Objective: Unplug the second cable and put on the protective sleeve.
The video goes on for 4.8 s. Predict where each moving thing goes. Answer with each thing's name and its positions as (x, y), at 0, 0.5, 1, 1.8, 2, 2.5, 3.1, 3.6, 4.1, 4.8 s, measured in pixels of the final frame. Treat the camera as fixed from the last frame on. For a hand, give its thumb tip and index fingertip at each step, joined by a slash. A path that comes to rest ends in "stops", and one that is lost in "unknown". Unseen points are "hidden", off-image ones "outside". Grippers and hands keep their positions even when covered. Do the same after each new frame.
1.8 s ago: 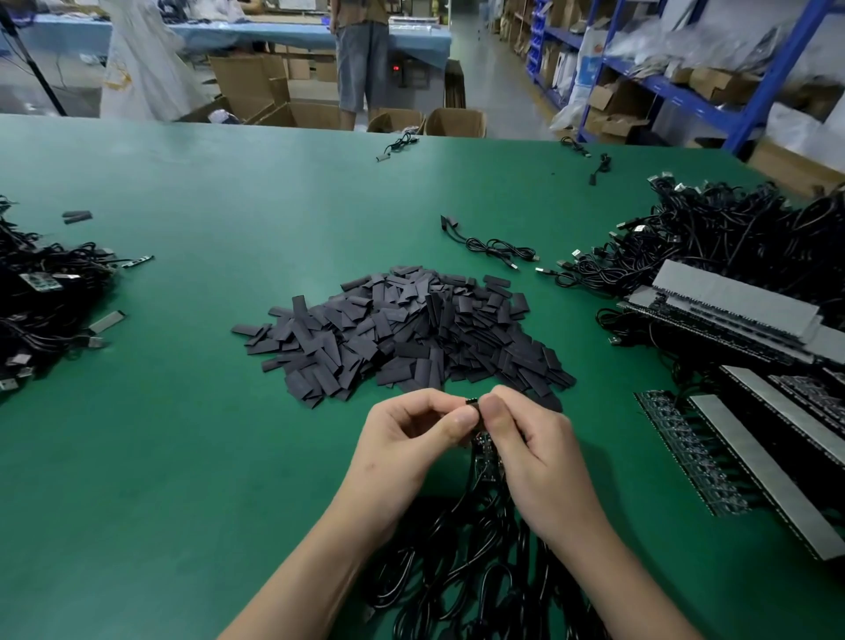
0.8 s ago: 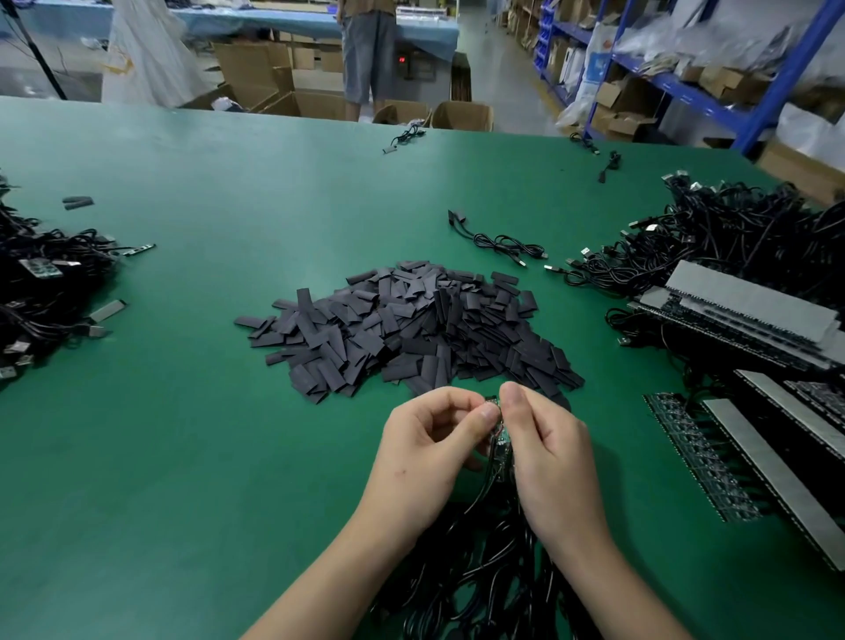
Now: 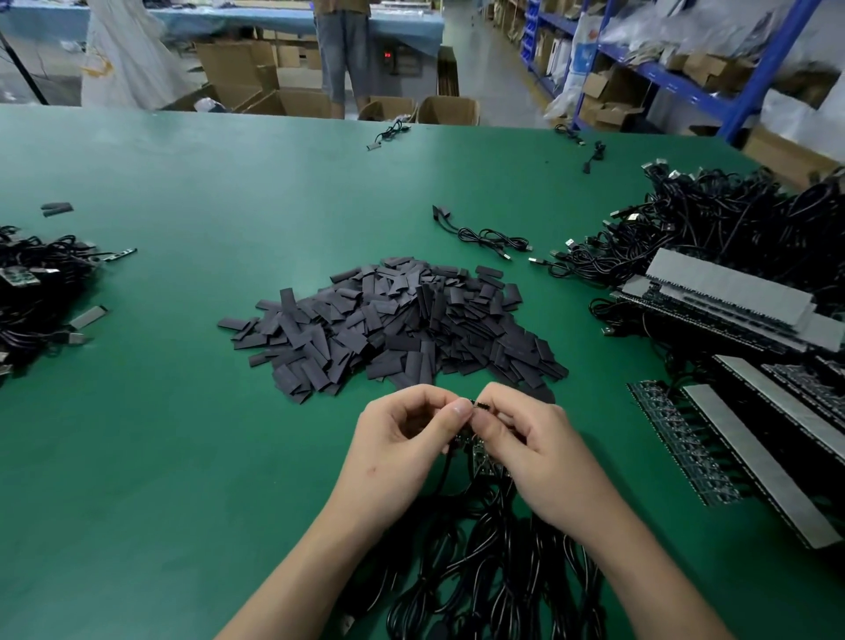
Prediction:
circuit board strip with black cables: (488, 462) (483, 463) (475, 459) (523, 466) stops
black USB cable with small circuit board: (441, 478) (432, 480) (386, 500) (601, 438) (561, 322) (485, 388) (481, 407) (476, 417) (475, 425) (474, 425)
black USB cable with small circuit board: hidden hidden (440, 540) (445, 509) stops
flat black protective sleeve: hidden hidden hidden hidden hidden (398, 349) (448, 411) (448, 414) (447, 423) (445, 422)
left hand: (466, 401)/(473, 419) (464, 396)/(471, 416) (427, 374)/(435, 393) (398, 331)/(410, 355) (398, 337)/(402, 311) (408, 350)/(408, 334) (448, 418)/(452, 400) (447, 422)/(455, 405) (448, 429)/(456, 409) (449, 430)/(450, 407)
right hand: (464, 412)/(486, 441) (460, 409)/(481, 441) (466, 412)/(485, 442) (640, 310)/(619, 343) (557, 326)/(561, 366) (485, 390)/(482, 416) (488, 404)/(509, 436) (478, 414)/(503, 444) (474, 421)/(500, 454) (477, 425)/(486, 444)

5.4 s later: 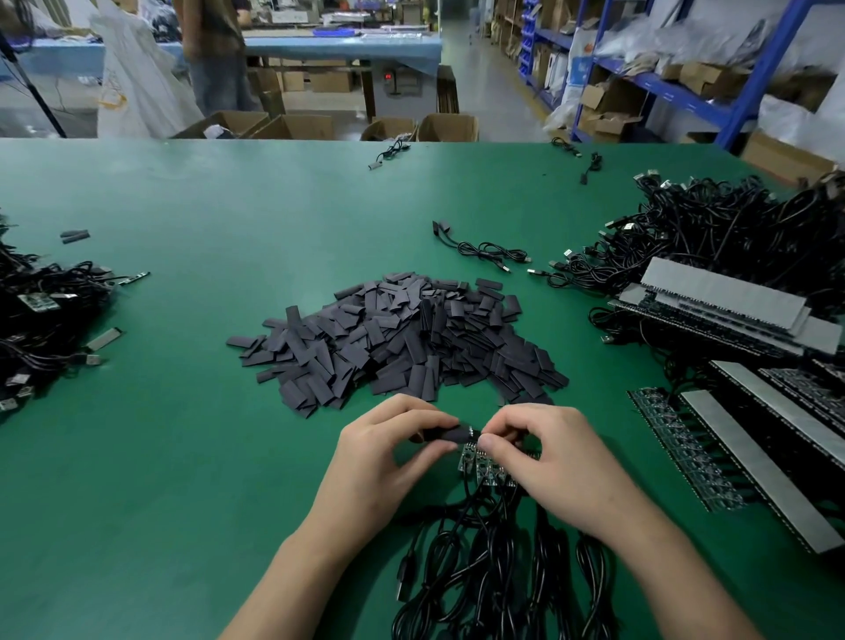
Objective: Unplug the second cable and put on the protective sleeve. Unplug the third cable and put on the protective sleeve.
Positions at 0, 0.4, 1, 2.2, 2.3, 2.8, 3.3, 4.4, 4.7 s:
black USB cable with small circuit board: (477, 437) (479, 425) (479, 422) (468, 418) (467, 417) (499, 392) (454, 239) (468, 258) (468, 258)
flat black protective sleeve: (450, 434) (456, 416) (457, 406) (421, 388) (412, 382) (421, 328) (419, 211) (422, 237) (422, 237)
left hand: (454, 440)/(455, 420) (443, 427)/(437, 393) (448, 424)/(436, 390) (406, 388)/(405, 381) (396, 385)/(397, 377) (422, 394)/(422, 382) (487, 444)/(468, 417) (446, 440)/(463, 428) (456, 461)/(480, 435)
right hand: (482, 438)/(485, 453) (478, 425)/(479, 444) (473, 425)/(479, 441) (481, 430)/(481, 421) (487, 431)/(486, 426) (504, 393)/(501, 400) (465, 231)/(471, 243) (472, 420)/(462, 426) (482, 425)/(480, 434)

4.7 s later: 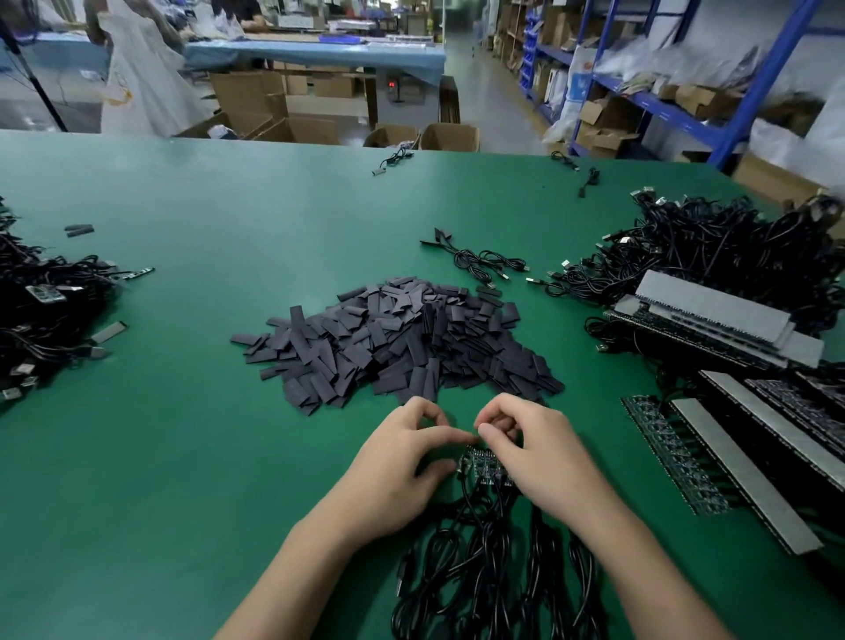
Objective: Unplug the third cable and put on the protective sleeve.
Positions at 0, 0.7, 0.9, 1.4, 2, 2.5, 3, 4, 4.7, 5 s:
black USB cable with small circuit board: (456, 525) (471, 505) (472, 491) (566, 500) (457, 416) (466, 422) (466, 437) (469, 441) (472, 443) (472, 436)
flat black protective sleeve: hidden hidden hidden hidden (394, 388) (435, 414) (436, 428) (439, 439) (446, 439) (441, 434)
left hand: (455, 461)/(479, 436) (462, 479)/(466, 435) (456, 462)/(455, 418) (398, 395)/(392, 364) (405, 392)/(402, 377) (433, 421)/(440, 402) (440, 433)/(445, 416) (446, 443)/(455, 429) (451, 446)/(459, 429) (453, 441)/(453, 422)
right hand: (481, 427)/(479, 435) (483, 426)/(475, 432) (468, 415)/(465, 435) (529, 390)/(525, 417) (461, 423)/(464, 442) (476, 424)/(480, 448) (471, 436)/(485, 462) (477, 433)/(493, 465) (473, 435)/(484, 463) (478, 432)/(478, 449)

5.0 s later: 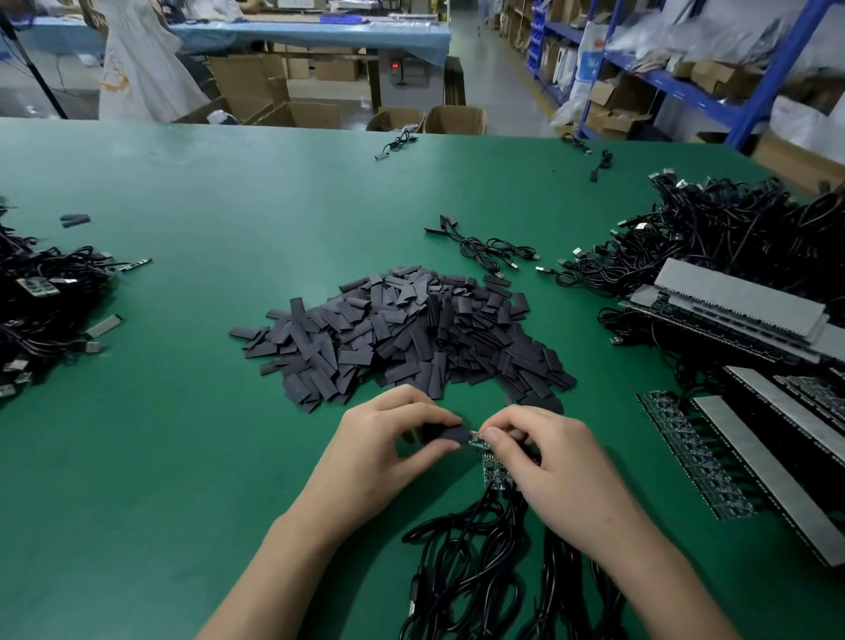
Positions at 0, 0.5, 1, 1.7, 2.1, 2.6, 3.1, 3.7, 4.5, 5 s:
black USB cable with small circuit board: (481, 438) (521, 444) (525, 447) (529, 446) (525, 447) (521, 451) (520, 452) (527, 434) (525, 424) (513, 259)
flat black protective sleeve: (448, 434) (454, 435) (459, 439) (463, 425) (466, 409) (462, 412) (452, 402) (440, 392) (415, 375) (431, 246)
left hand: (460, 442)/(460, 421) (464, 444)/(464, 423) (467, 445)/(469, 424) (465, 435)/(462, 402) (467, 429)/(454, 387) (478, 440)/(460, 382) (462, 428)/(449, 372) (450, 419)/(436, 363) (420, 398)/(404, 352) (487, 448)/(473, 397)
right hand: (487, 432)/(487, 450) (487, 436)/(484, 453) (488, 436)/(485, 457) (485, 434)/(482, 453) (482, 433)/(477, 455) (479, 431)/(472, 457) (479, 436)/(469, 446) (494, 433)/(491, 429) (500, 435)/(504, 429) (505, 267)/(503, 276)

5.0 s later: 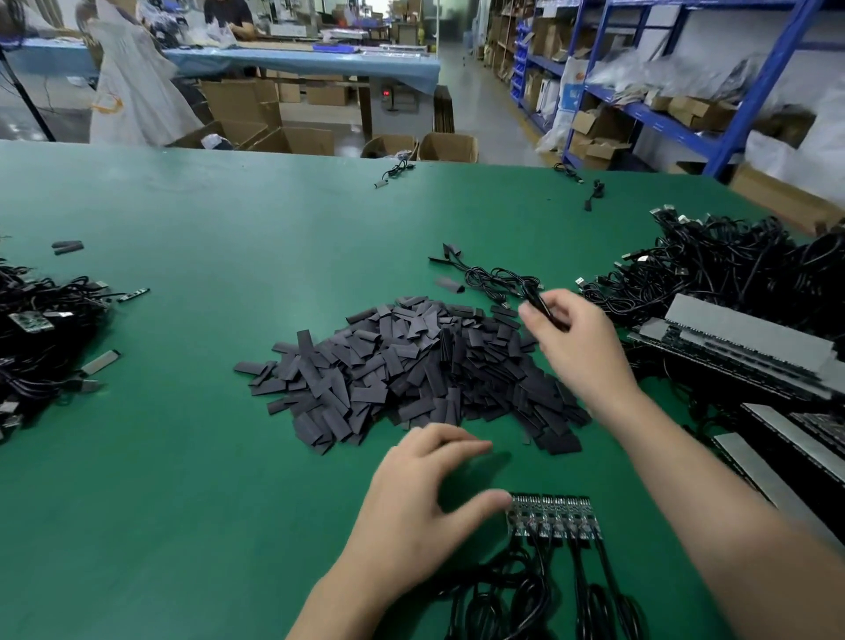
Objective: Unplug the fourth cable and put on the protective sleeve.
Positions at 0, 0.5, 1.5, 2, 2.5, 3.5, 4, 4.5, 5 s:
circuit board strip with black cables: (552, 517) (552, 517) (553, 494) (554, 495) (554, 500) (558, 520) (561, 534) stops
black USB cable with small circuit board: (533, 298) (470, 266) (494, 287) stops
black USB cable with small circuit board: (488, 581) (481, 587) (465, 600) (464, 602) (461, 607) (473, 585) (629, 553) (515, 466) (512, 473)
flat black protective sleeve: (450, 284) (432, 260) (442, 269) stops
flat black protective sleeve: hidden hidden hidden hidden hidden hidden (367, 399) (401, 419) (474, 462)
left hand: (517, 496)/(495, 437) (537, 543)/(521, 475) (499, 488)/(501, 473) (505, 486)/(504, 488) (500, 488)/(502, 493) (463, 435)/(477, 431) (376, 406)/(374, 379) (422, 429)/(418, 407) (483, 472)/(481, 451)
right hand: (522, 303)/(519, 311) (474, 263)/(480, 259) (518, 491)/(520, 477) (505, 487)/(510, 487) (502, 492)/(513, 493) (498, 481)/(491, 506) (535, 442)/(545, 487) (525, 462)/(519, 494) (531, 472)/(529, 501)

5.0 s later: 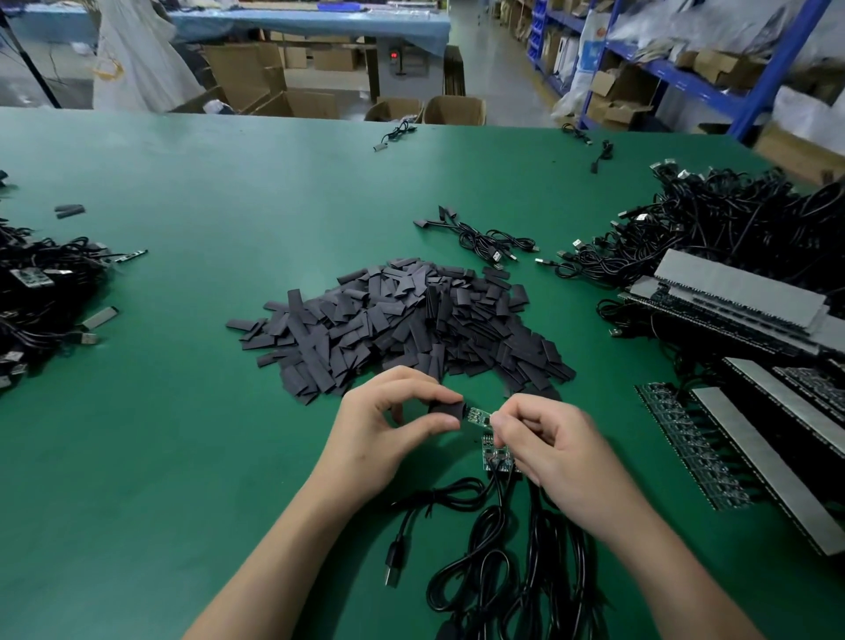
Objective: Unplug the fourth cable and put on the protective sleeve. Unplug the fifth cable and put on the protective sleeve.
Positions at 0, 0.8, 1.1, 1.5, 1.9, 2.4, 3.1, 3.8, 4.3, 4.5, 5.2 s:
black USB cable with small circuit board: (482, 418) (480, 438) (481, 438) (483, 429) (487, 433) (489, 428) (496, 415) (497, 415) (489, 424) (487, 430) (515, 259)
flat black protective sleeve: (448, 409) (448, 433) (451, 434) (452, 424) (459, 431) (462, 425) (472, 397) (473, 395) (467, 405) (441, 380) (478, 210)
left hand: (455, 419)/(455, 400) (467, 443)/(463, 422) (468, 442)/(464, 422) (467, 432)/(466, 414) (476, 437)/(472, 419) (473, 430)/(472, 410) (458, 404)/(454, 377) (445, 393)/(452, 377) (450, 396)/(445, 392) (421, 375)/(420, 368) (506, 466)/(492, 422)
right hand: (498, 417)/(499, 446) (484, 428)/(493, 461) (485, 430)/(494, 463) (485, 428)/(490, 451) (481, 439)/(487, 457) (489, 431)/(481, 448) (492, 416)/(482, 436) (494, 413)/(477, 427) (481, 425)/(478, 439) (494, 448)/(500, 448) (510, 265)/(518, 277)

